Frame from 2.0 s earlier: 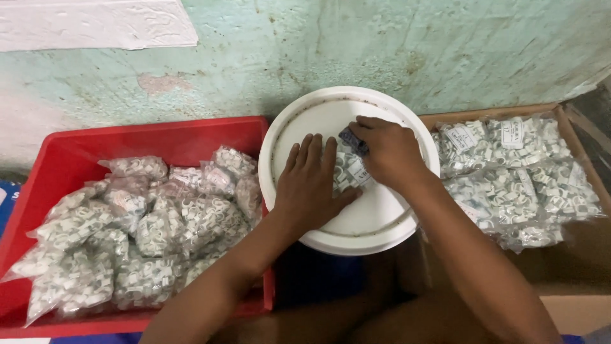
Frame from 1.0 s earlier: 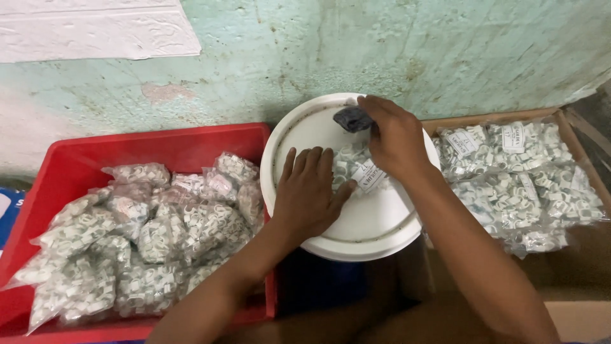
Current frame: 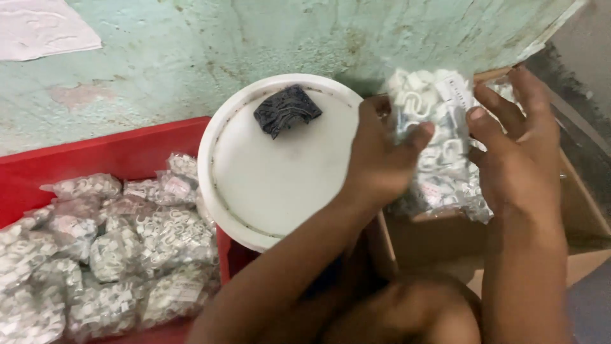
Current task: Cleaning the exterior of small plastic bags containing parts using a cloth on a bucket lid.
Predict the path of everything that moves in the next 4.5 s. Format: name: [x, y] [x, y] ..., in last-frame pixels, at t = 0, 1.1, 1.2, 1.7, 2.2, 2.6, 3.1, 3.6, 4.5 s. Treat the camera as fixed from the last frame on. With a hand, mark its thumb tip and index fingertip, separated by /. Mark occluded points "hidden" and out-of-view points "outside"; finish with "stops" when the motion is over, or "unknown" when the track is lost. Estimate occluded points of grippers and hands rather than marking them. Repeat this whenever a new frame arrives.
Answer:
clear bag of white clips: [432, 124] [382, 140] [384, 138] [387, 141] hidden hidden hidden hidden hidden
clear bag of white clips: [175, 239] [175, 239] [175, 239] [175, 239] [175, 239] [175, 239] [165, 258] [124, 247] [264, 173]
left hand: [426, 131]/[389, 104] [384, 150]/[391, 148] [384, 152]/[392, 147] [445, 178]/[418, 156] unknown
right hand: [479, 117]/[518, 72] [397, 150]/[398, 142] [398, 150]/[401, 143] [427, 144]/[424, 133] unknown

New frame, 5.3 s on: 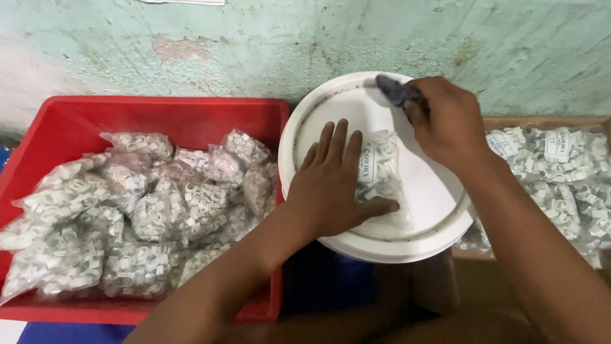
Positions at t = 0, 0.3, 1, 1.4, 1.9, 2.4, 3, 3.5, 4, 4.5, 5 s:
dark blue patterned cloth: [398, 93] [371, 178] [390, 164] [385, 190] [390, 158] [379, 161] [389, 207] [389, 173] [394, 199] [401, 203] [430, 189]
clear bag of white clips: [378, 174] [379, 176] [380, 185] [383, 175] [379, 185] [377, 188] [381, 172] [381, 183] [381, 172] stops
left hand: [391, 207]/[353, 135] [374, 224]/[365, 134] [382, 231]/[354, 127] [374, 227]/[364, 129] [383, 233]/[356, 129] [382, 231]/[353, 129] [364, 209]/[357, 130] [385, 231]/[352, 129] [368, 227]/[359, 128] [374, 235]/[355, 128] [379, 234]/[355, 126]
right hand: [416, 114]/[409, 93] [404, 202]/[371, 177] [413, 192]/[375, 156] [414, 218]/[376, 188] [414, 183]/[383, 145] [410, 185]/[379, 143] [421, 237]/[382, 200] [420, 201]/[378, 164] [420, 227]/[382, 208] [434, 236]/[392, 215] [456, 226]/[415, 194]

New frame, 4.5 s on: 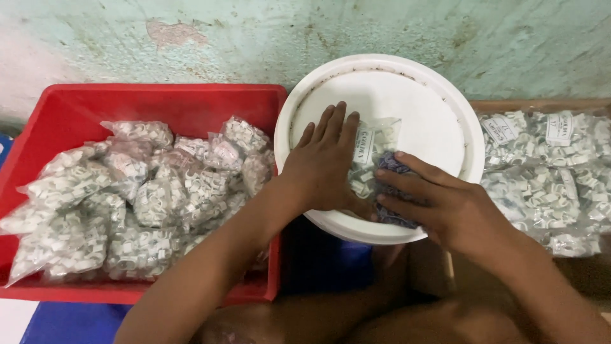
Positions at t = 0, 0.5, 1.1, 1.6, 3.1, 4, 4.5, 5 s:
dark blue patterned cloth: [396, 189] [426, 175] [380, 134] [380, 155] [393, 144] [405, 159] [387, 124] [421, 178]
clear bag of white clips: [372, 158] [374, 159] [375, 165] [378, 162] [376, 155] [379, 147] [383, 152] [381, 152]
left hand: [369, 220]/[351, 113] [374, 220]/[352, 111] [378, 218]/[349, 110] [377, 218]/[352, 112] [378, 185]/[357, 116] [379, 178]/[358, 118] [381, 176]/[358, 118] [365, 157]/[360, 120]
right hand: [428, 221]/[387, 199] [450, 211]/[410, 178] [408, 155]/[370, 119] [407, 181]/[372, 150] [412, 165]/[385, 134] [433, 187]/[400, 148] [412, 137]/[382, 113] [447, 203]/[417, 160]

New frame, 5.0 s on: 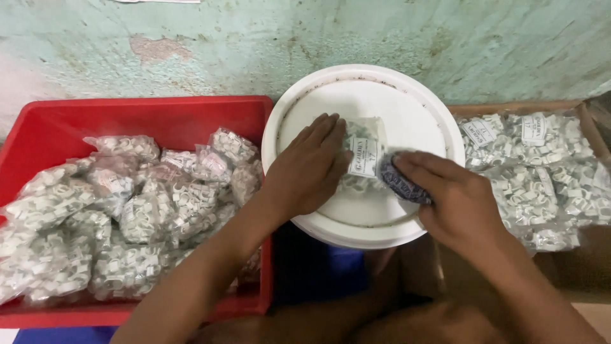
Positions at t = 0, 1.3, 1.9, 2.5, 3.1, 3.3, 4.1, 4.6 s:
dark blue patterned cloth: [403, 178] [354, 147] [371, 177] [375, 147] [373, 125] [380, 148] [377, 152] [364, 120]
clear bag of white clips: [363, 155] [355, 166] [362, 144] [360, 151] stops
left hand: [347, 160]/[342, 125] [368, 200]/[333, 119] [358, 191]/[334, 116] [367, 189]/[332, 118] stops
right hand: [429, 200]/[397, 161] [375, 156]/[346, 129] [400, 202]/[366, 164] [406, 175]/[377, 132] [398, 145]/[371, 111] [408, 175]/[382, 131] [402, 173]/[377, 131] [385, 139]/[360, 108]

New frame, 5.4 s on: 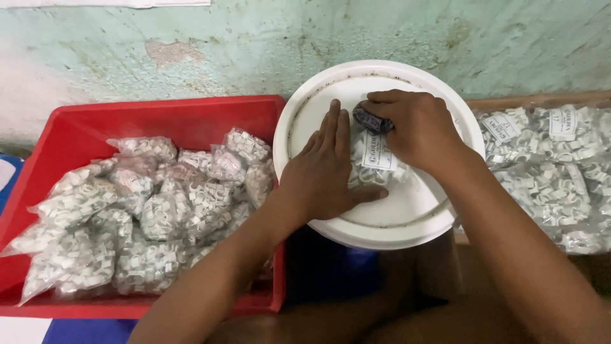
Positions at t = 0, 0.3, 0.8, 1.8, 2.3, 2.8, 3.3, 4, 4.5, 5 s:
dark blue patterned cloth: [371, 118] [376, 143] [362, 131] [385, 114] [428, 166] [385, 122] [393, 158] [421, 163] [478, 151] [476, 146]
clear bag of white clips: [376, 155] [374, 156] [370, 160] [378, 149] [382, 150] [378, 151] [374, 152] [383, 150] [403, 146] [381, 138]
left hand: [383, 189]/[340, 112] [380, 189]/[336, 113] [383, 188]/[338, 121] [385, 175]/[335, 114] [355, 165]/[340, 121] [377, 174]/[340, 122] [376, 182]/[342, 120] [381, 191]/[344, 119] [382, 156]/[391, 132] [367, 118]/[355, 103]
right hand: [399, 131]/[366, 108] [407, 164]/[368, 149] [391, 143]/[351, 126] [409, 133]/[380, 106] [456, 187]/[426, 147] [411, 135]/[382, 114] [427, 187]/[383, 155] [446, 187]/[424, 145] [499, 176]/[481, 128] [492, 173]/[478, 120]

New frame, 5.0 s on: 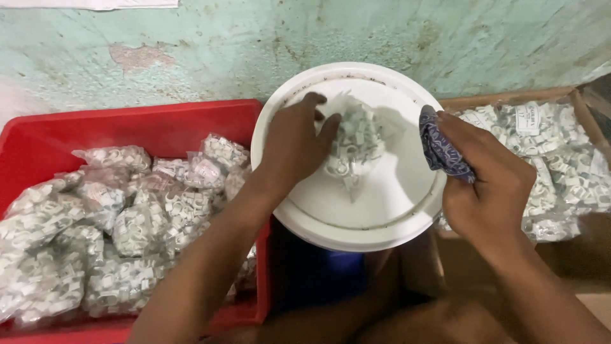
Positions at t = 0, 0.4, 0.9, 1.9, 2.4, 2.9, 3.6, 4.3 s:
dark blue patterned cloth: [442, 145] [373, 121] [349, 169] [402, 147] [380, 92] [372, 106] stops
clear bag of white clips: [353, 141] [352, 144] [361, 130] [353, 142] [362, 144] [342, 155] [525, 175] [445, 219]
left hand: [339, 123]/[326, 107] [361, 184]/[335, 105] [340, 187]/[331, 110] [353, 201]/[321, 105] [335, 125]/[321, 106] [293, 98]/[324, 120] [537, 196]/[500, 180] [509, 276]/[474, 224]
right hand: [459, 171]/[441, 120] [398, 134]/[369, 107] [373, 178]/[333, 174] [433, 167]/[401, 132] [405, 123]/[390, 87] [382, 179]/[369, 146] [556, 201]/[552, 186] [463, 240]/[459, 243]

